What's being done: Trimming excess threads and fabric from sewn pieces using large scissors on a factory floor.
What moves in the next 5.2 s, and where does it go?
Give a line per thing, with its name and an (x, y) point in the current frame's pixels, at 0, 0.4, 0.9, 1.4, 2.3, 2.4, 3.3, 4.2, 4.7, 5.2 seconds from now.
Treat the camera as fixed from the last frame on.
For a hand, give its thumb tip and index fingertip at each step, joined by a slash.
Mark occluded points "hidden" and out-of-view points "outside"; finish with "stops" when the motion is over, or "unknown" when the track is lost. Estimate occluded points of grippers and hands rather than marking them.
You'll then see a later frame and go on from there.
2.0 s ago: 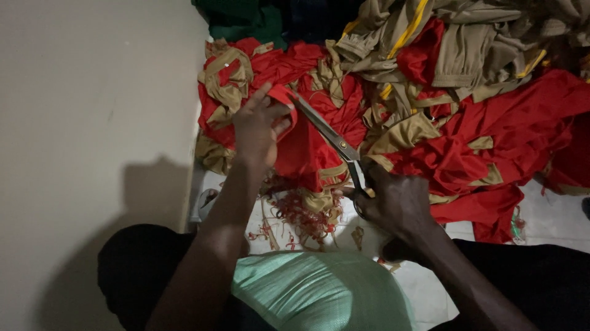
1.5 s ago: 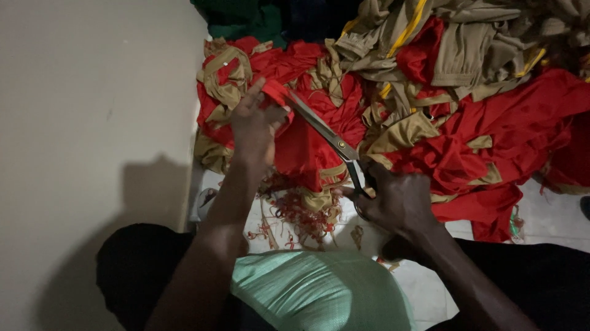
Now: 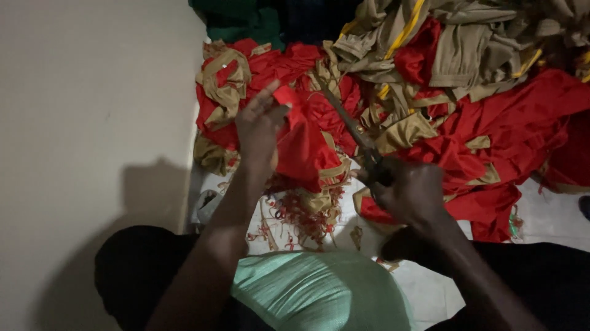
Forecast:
large metal scissors: (360, 138) (342, 147) (340, 147) (338, 150) (343, 153) (342, 150) (336, 149) (336, 148) (359, 93) (471, 76)
red and tan sewn garment: (302, 147) (300, 150) (300, 151) (301, 150) (311, 155) (311, 157) (301, 156) (300, 156) (332, 166) (367, 176)
left hand: (289, 108)/(275, 83) (290, 113)/(269, 75) (295, 119)/(272, 76) (299, 118)/(273, 77) (315, 128)/(283, 80) (319, 133)/(287, 81) (302, 115)/(282, 79) (298, 115)/(276, 83) (338, 144)/(338, 118) (308, 168)/(309, 161)
right hand: (373, 184)/(383, 180) (353, 197)/(369, 173) (342, 198)/(363, 169) (339, 197)/(368, 193) (345, 197)/(367, 192) (339, 196)/(366, 190) (333, 195)/(365, 191) (347, 193)/(362, 190) (347, 156)/(365, 147) (438, 124)/(455, 112)

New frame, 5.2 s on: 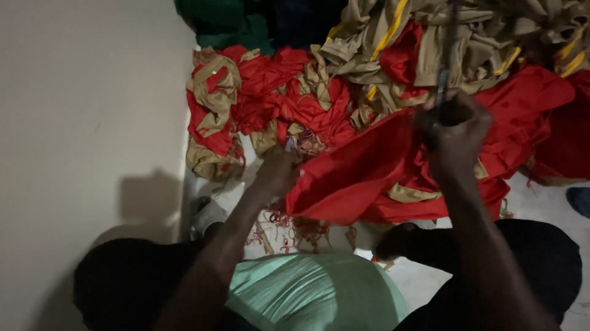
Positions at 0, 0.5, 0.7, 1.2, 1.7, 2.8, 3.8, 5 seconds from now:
large metal scissors: (444, 74) (461, 68) (460, 73) (367, 111) (348, 180) (324, 206) (328, 229) (328, 229)
red and tan sewn garment: (355, 175) (358, 153) (328, 143) (298, 141) (253, 161) (209, 136) (303, 162) (322, 143)
left hand: (298, 170)/(300, 164) (293, 148)/(294, 135) (224, 112)/(224, 107) (214, 93)/(212, 87) (234, 99)/(230, 90) (180, 83)/(178, 87) (266, 141)/(258, 135) (254, 160)/(254, 144)
right hand: (420, 121)/(434, 109) (434, 127)/(443, 117) (430, 132)/(442, 126) (378, 160)/(381, 158) (349, 200)/(368, 208) (312, 239)/(321, 238) (296, 141)/(308, 104) (322, 104)/(320, 90)

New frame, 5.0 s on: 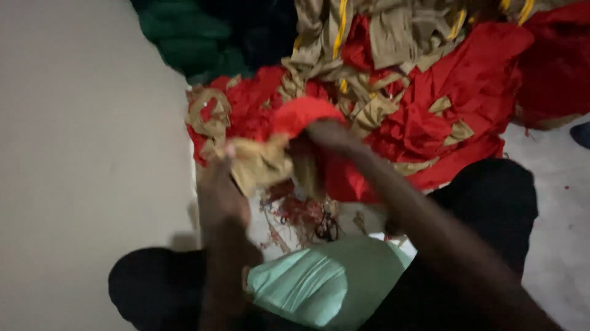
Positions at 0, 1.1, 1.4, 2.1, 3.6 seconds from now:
large metal scissors: (326, 219) (331, 207) (341, 194) (296, 150) (297, 135)
red and tan sewn garment: (290, 143) (269, 163) (287, 172) (280, 172) (280, 165)
left hand: (234, 171)/(232, 158) (243, 152)/(227, 128) (249, 158)/(247, 148) (229, 148)/(229, 154) (246, 139)/(241, 132)
right hand: (279, 110)/(279, 98) (331, 222)/(346, 226) (352, 203)/(360, 196) (327, 180)/(337, 169) (318, 181)/(336, 178)

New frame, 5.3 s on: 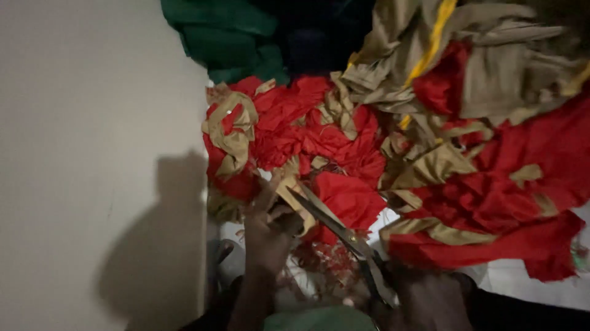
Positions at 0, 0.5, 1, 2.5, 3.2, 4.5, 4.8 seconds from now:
red and tan sewn garment: (332, 200) (322, 182) (331, 202) (310, 229) (328, 239) (341, 244) (337, 241)
left hand: (293, 218)/(280, 181) (304, 207)/(284, 169) (315, 222)/(293, 175) (289, 204)/(267, 160) (320, 223)/(287, 162) (333, 242)/(297, 164) (306, 211)/(303, 173)

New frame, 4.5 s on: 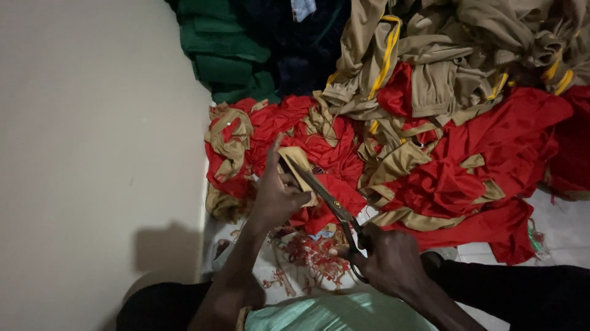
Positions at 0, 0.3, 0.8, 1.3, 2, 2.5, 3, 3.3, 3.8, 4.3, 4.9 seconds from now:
red and tan sewn garment: (318, 198) (314, 195) (324, 193) (330, 194) (324, 192) (320, 195) (321, 197) (319, 197) stops
left hand: (311, 196)/(278, 132) (286, 171)/(283, 139) (302, 185)/(280, 135) (319, 191)/(283, 134) (294, 172)/(275, 138) (303, 181)/(263, 134) (306, 184)/(272, 137) (287, 172)/(279, 146) (302, 181)/(270, 139) (306, 189)/(269, 137) (303, 187)/(265, 139)
right hand: (337, 252)/(364, 251) (339, 248)/(366, 251) (342, 251)/(368, 245) (337, 246)/(366, 243) (336, 250)/(361, 246) (332, 252)/(364, 249) (338, 244)/(361, 246) (336, 244)/(361, 245) (336, 245)/(362, 249) (340, 242)/(363, 248) (334, 240)/(364, 253)

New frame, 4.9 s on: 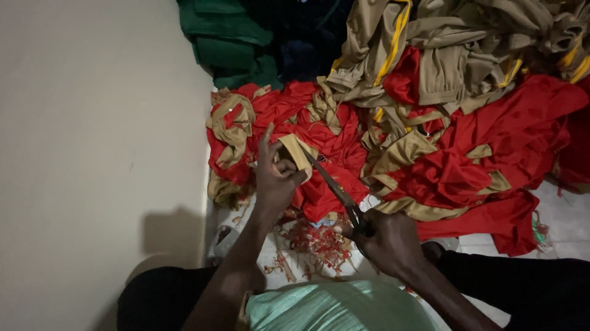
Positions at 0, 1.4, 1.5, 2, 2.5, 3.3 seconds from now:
large metal scissors: (342, 195) (337, 190) (336, 190) (338, 189) (340, 165) (415, 115)
red and tan sewn garment: (322, 188) (320, 189) (320, 189) (320, 190) (322, 182) (361, 203)
left hand: (308, 175)/(271, 125) (311, 179)/(274, 126) (312, 179)/(275, 126) (310, 180)/(274, 127) (314, 184)/(293, 127) (331, 207)/(336, 209)
right hand: (338, 229)/(368, 244) (338, 231)/(362, 237) (336, 232)/(364, 236) (341, 225)/(365, 235) (349, 209)/(362, 204) (403, 172)/(391, 162)

